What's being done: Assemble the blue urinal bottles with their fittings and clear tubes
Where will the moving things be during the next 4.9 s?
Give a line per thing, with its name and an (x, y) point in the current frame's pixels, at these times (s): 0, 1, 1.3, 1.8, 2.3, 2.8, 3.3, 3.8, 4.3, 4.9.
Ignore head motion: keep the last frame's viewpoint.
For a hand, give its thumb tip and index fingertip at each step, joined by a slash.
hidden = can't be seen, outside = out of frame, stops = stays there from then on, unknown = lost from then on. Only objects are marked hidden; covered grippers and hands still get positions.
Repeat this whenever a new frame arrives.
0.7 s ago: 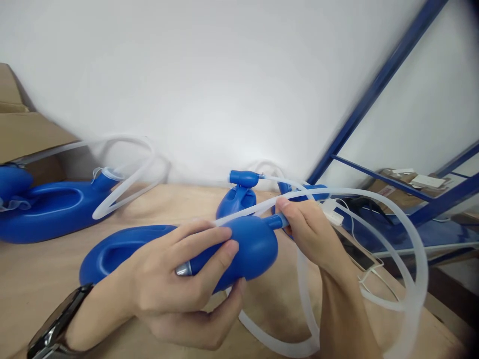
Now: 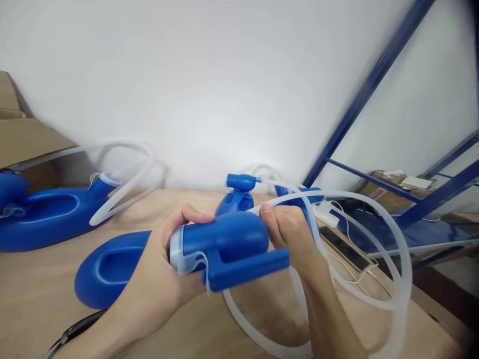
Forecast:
blue wide funnel cup with handle and lid: (223, 245) (199, 246) (205, 227) (205, 226) (206, 246) (213, 248) (189, 225) (171, 235) (151, 209) (143, 220)
long clear tube: (403, 254) (443, 270) (471, 282) outside outside (475, 291) outside outside (465, 293) outside
left hand: (222, 266)/(212, 228) (191, 254)/(190, 217) (196, 231)/(192, 218) (195, 224)/(193, 222) (188, 252)/(192, 218) (186, 251)/(214, 239) (181, 234)/(179, 201) (160, 240)/(167, 202) (146, 222)/(141, 184) (132, 229)/(135, 189)
right hand: (262, 204)/(275, 236) (266, 197)/(278, 237) (269, 205)/(281, 242) (275, 205)/(286, 245) (276, 199)/(292, 238) (268, 194)/(279, 230) (258, 207)/(251, 203) (244, 216)/(244, 223) (240, 226)/(239, 215) (253, 233)/(263, 216)

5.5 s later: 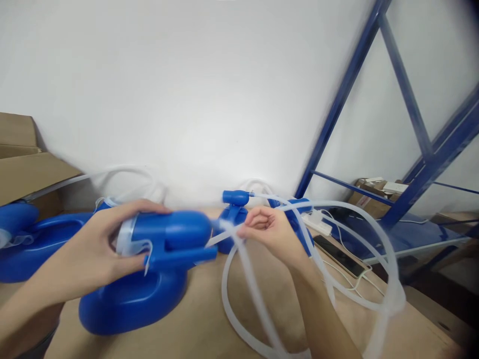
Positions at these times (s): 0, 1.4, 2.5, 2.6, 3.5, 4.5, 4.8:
blue wide funnel cup with handle and lid: (166, 237) (163, 218) (174, 219) (177, 219) (176, 226) (172, 237) (176, 236)
long clear tube: (391, 261) (394, 266) (375, 258) (375, 259) (382, 262) (385, 266) (385, 266)
left hand: (154, 246)/(162, 215) (163, 235)/(155, 201) (173, 234)/(166, 204) (175, 234)/(169, 203) (173, 238)/(170, 209) (159, 248)/(172, 215) (165, 246)/(175, 215)
right hand: (234, 228)/(247, 225) (234, 225)/(237, 217) (225, 222)/(226, 207) (227, 219)/(230, 203) (233, 217)/(223, 208) (229, 225)/(229, 219) (230, 222)/(229, 223)

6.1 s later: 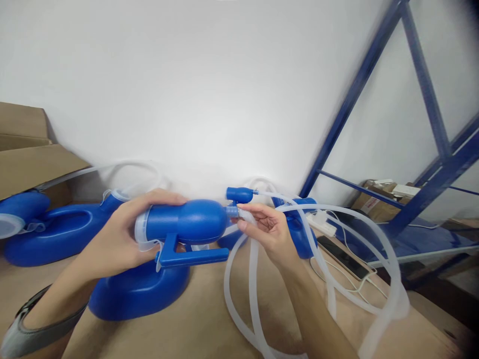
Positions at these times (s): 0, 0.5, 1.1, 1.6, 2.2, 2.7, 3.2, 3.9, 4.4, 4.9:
blue wide funnel cup with handle and lid: (183, 225) (192, 223) (191, 224) (104, 166) (100, 246) (132, 238) (141, 221) (96, 214) stops
blue urinal bottle: (141, 287) (141, 287) (141, 287) (141, 287) (141, 287) (152, 277) (163, 261) (142, 268) (90, 260) (99, 254)
long clear tube: (394, 267) (391, 267) (392, 268) (386, 252) (339, 177) (356, 246) (341, 222) (329, 266) (222, 164) (222, 164)
left hand: (182, 236)/(186, 204) (187, 238)/(188, 204) (185, 236)/(189, 204) (111, 192)/(67, 143) (58, 278)/(93, 275) (107, 276)/(124, 285) (141, 251)/(157, 255) (175, 260)/(176, 233) (144, 231)/(132, 212) (148, 227)/(139, 206)
right hand: (235, 222)/(236, 208) (237, 216)/(241, 201) (234, 219)/(232, 203) (241, 230)/(233, 219) (219, 231)/(216, 226) (188, 246)/(197, 218) (193, 228)/(200, 217) (186, 244)/(187, 224) (194, 303)/(186, 280) (223, 234)/(234, 209)

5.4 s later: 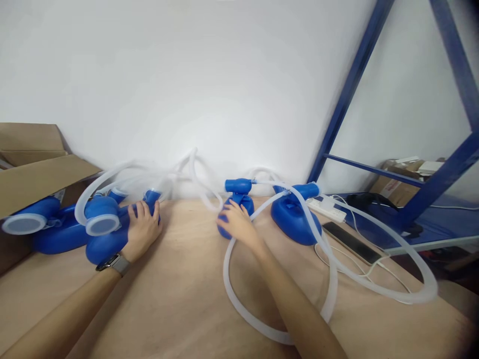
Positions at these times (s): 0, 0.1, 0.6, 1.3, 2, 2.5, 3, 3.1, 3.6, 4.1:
blue urinal bottle: (120, 235) (122, 233) (130, 227) stops
blue urinal bottle: (296, 218) (296, 218) (296, 218) (294, 217) (274, 242) (268, 250) (273, 267) (273, 267) (271, 270) (271, 273)
blue narrow receiver fitting with lid: (305, 190) (305, 190) (305, 190) (295, 192) (283, 209) (281, 217) (286, 231) (287, 231) (287, 233) (289, 235)
long clear tube: (266, 330) (266, 330) (266, 330) (246, 339) (184, 345) (211, 311) (246, 325) (241, 326) (214, 335) (213, 342)
left hand: (160, 218)/(157, 201) (161, 217)/(159, 200) (186, 222)/(187, 213) (209, 248)/(225, 231) (177, 223)/(185, 212) (253, 215)/(257, 199) (255, 211)/(257, 215) (254, 208)/(255, 214) (248, 209)/(245, 216) (268, 240)/(267, 219)
right hand: (216, 219)/(218, 216) (223, 216)/(225, 214) (296, 194)/(311, 184) (306, 199)/(307, 196) (303, 189)/(304, 189) (301, 223)/(300, 211) (305, 230)/(303, 217) (306, 231)/(304, 217) (303, 231)/(300, 220) (301, 232)/(298, 220)

